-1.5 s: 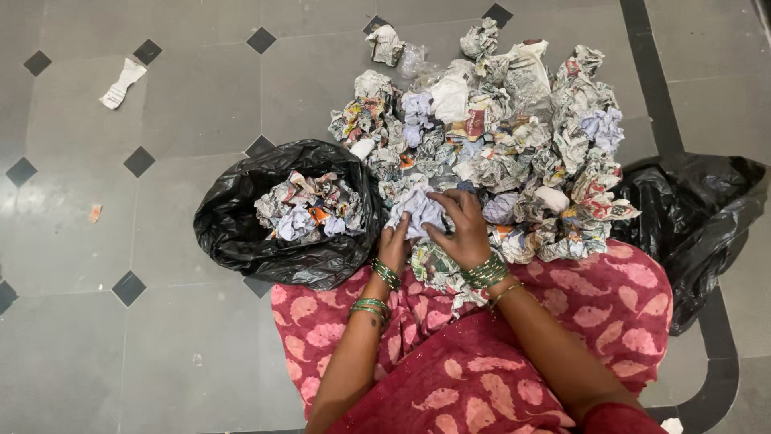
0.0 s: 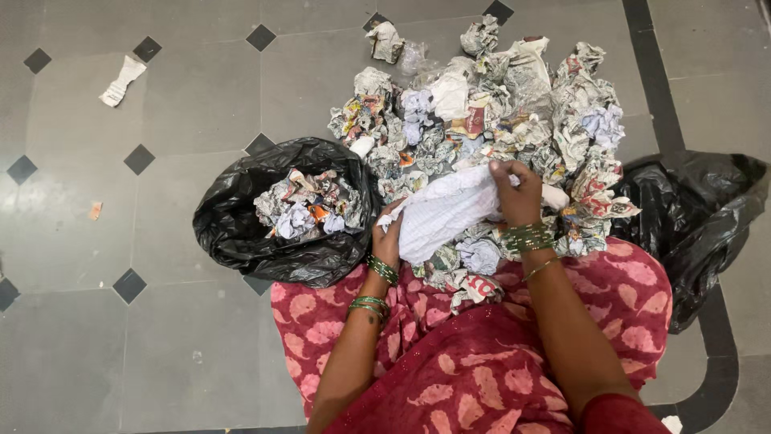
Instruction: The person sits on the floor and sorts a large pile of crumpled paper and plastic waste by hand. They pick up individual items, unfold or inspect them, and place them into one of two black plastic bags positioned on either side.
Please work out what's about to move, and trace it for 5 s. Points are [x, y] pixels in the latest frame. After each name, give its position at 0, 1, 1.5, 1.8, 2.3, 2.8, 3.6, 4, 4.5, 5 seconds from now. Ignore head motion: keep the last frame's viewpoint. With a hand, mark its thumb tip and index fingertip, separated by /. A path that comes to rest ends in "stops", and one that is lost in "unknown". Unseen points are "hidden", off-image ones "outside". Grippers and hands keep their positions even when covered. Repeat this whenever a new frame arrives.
white lined paper sheet: [446, 211] [454, 237] [445, 229] [434, 230] [442, 225] [466, 220] [471, 216] [434, 196] [435, 201] [446, 211]
left hand: [401, 216]/[403, 202] [441, 235]/[427, 197] [413, 203]/[413, 204] [384, 197]/[390, 198] [402, 199]/[407, 201] [417, 213]/[424, 201] [444, 229]/[443, 222] [402, 201]/[395, 197] [380, 205]/[371, 192] [435, 218]/[417, 187]
right hand: [493, 166]/[492, 176] [462, 190]/[460, 186] [452, 206]/[463, 213] [466, 198]/[464, 191] [460, 188]/[467, 179] [488, 171]/[482, 177] [490, 176]/[486, 162] [445, 213]/[451, 185] [480, 193]/[487, 173] [449, 229]/[442, 223]

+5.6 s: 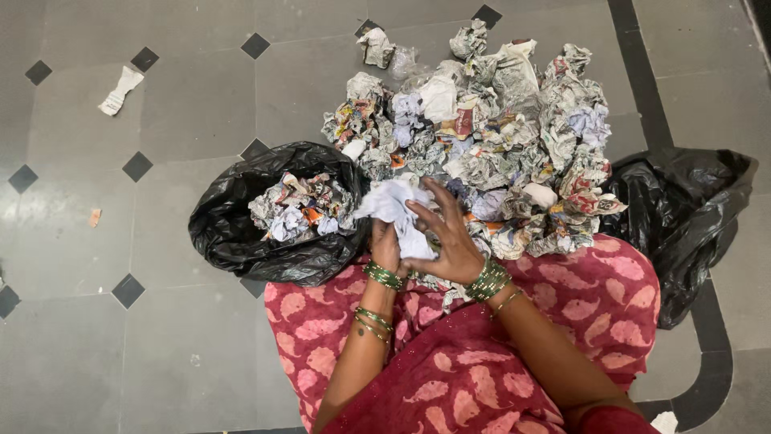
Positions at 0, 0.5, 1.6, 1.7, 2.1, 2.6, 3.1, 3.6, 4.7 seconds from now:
white lined paper sheet: [399, 211] [423, 226] [396, 234] [393, 230] [378, 223] [360, 215] [343, 207] [334, 226] [334, 226]
left hand: [395, 216]/[395, 202] [407, 218]/[433, 213] [361, 217]/[389, 208] [356, 223]/[385, 201] [378, 216]/[377, 202] [364, 243]/[344, 230] [367, 244]/[349, 236] [366, 247]/[348, 234] [463, 239]/[459, 210]
right hand: [402, 265]/[410, 203] [440, 217]/[425, 216] [382, 248]/[379, 218] [384, 249]/[380, 229] [406, 224]/[401, 222] [412, 196]/[411, 228] [345, 188]/[337, 177] [337, 214]/[328, 203] [504, 146]/[498, 140]

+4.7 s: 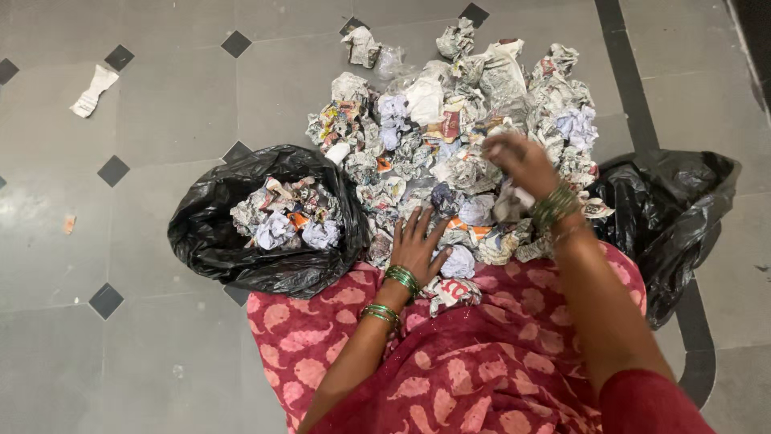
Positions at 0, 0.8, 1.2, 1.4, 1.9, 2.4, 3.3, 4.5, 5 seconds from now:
crushed clear plastic bottle: [506, 118] [497, 116] [497, 99] [518, 92] [459, 191] [405, 237] [423, 246] [449, 251] [463, 247]
left hand: [451, 248]/[447, 218] [446, 250]/[443, 223] [446, 250]/[443, 224] [446, 250]/[442, 225] [422, 244]/[416, 203] [389, 239]/[383, 214] [436, 252]/[417, 229] [461, 288]/[434, 224] [465, 273]/[442, 225]
right hand: [491, 154]/[485, 148] [487, 130]/[488, 93] [509, 118]/[528, 98] [528, 114]/[547, 99] [470, 226]/[488, 208] [424, 272]/[435, 254] [415, 281]/[433, 205] [451, 276]/[451, 212] [445, 264]/[469, 219]

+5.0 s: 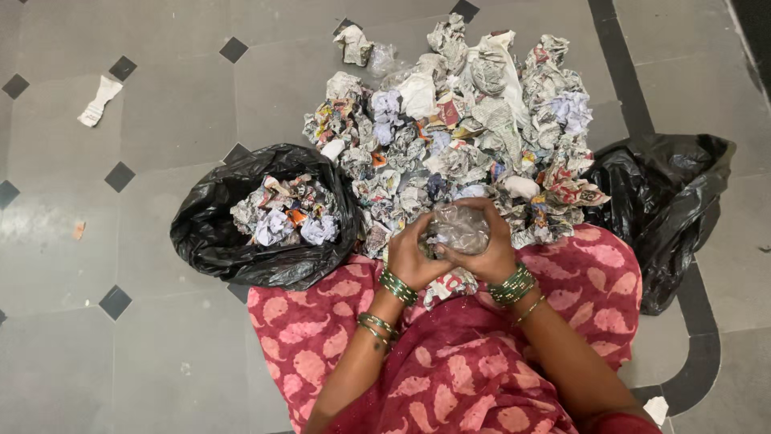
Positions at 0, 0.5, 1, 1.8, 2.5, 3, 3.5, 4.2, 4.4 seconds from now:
crushed clear plastic bottle: [457, 230] [457, 231] [482, 230] [607, 202] [642, 199] [538, 246] [701, 197] hidden hidden
black plastic bag: [659, 207] [659, 207] [659, 207] [659, 207] [659, 207] [674, 172] [671, 149] [616, 189] [584, 175]
left hand: [460, 257]/[436, 211] [465, 275]/[437, 184] [491, 270]/[461, 207] [557, 264]/[521, 174] [546, 221]/[539, 184] [574, 190]/[568, 176] [546, 198]/[548, 127] [560, 218]/[558, 160] [528, 207]/[519, 149]
right hand: [439, 248]/[461, 203] [440, 254]/[458, 208] [475, 234]/[489, 201] [580, 203]/[601, 174] [625, 220]/[642, 175] [542, 281]/[531, 217] [700, 197]/[682, 161] [584, 217]/[619, 163] [568, 203]/[580, 149]

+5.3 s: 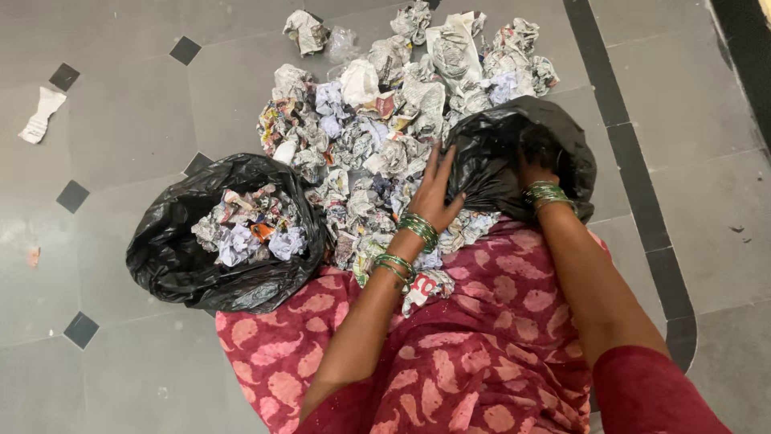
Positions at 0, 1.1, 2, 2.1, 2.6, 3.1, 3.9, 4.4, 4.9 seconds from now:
black plastic bag: [520, 159] [542, 155] [565, 166] [575, 165] [538, 168] [531, 171] [547, 164] [552, 163] [559, 172]
left hand: [461, 197]/[450, 142] [498, 177]/[456, 142] [499, 157]/[467, 148] [504, 184]/[483, 168] [456, 149]/[472, 158] [515, 162]/[531, 147] [497, 230]/[497, 156] [509, 218]/[504, 161] [459, 209]/[453, 182]
right hand: [523, 175]/[516, 142] [600, 161]/[618, 151] [647, 162]/[645, 139] [654, 162]/[646, 131] [588, 158]/[599, 144] [544, 167]/[536, 131] [557, 175]/[564, 134] [557, 195]/[565, 145] [508, 187]/[507, 176]

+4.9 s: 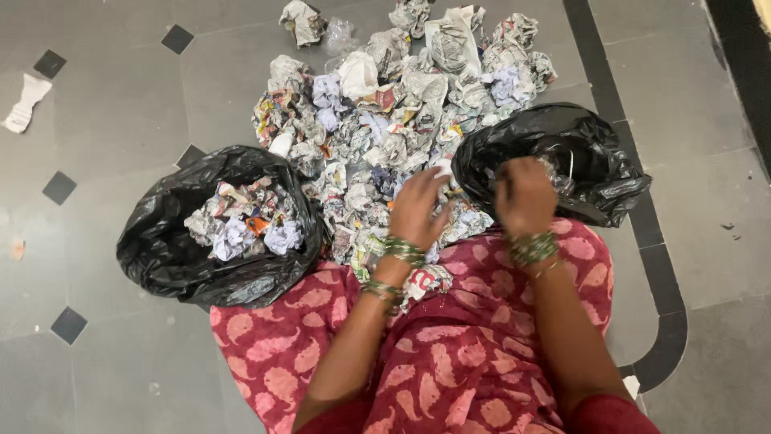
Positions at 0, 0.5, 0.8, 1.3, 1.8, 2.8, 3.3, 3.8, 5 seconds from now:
crumpled white paper: [411, 239] [411, 239] [415, 238] [419, 222] [404, 227] [411, 202] [405, 223] [418, 237] [412, 252]
left hand: [455, 203]/[449, 176] [392, 232]/[368, 200] [384, 229]/[368, 201] [385, 214]/[376, 193] [395, 213]/[395, 204] [385, 215]/[381, 203] [393, 216]/[367, 198] [386, 211]/[381, 198] [369, 212]/[375, 216]
right hand: [503, 182]/[502, 171] [406, 251]/[401, 222] [408, 256]/[408, 225] [415, 236]/[421, 210] [402, 237]/[410, 208] [437, 222]/[435, 207] [414, 229]/[423, 221] [421, 229]/[423, 206] [422, 239]/[421, 188]

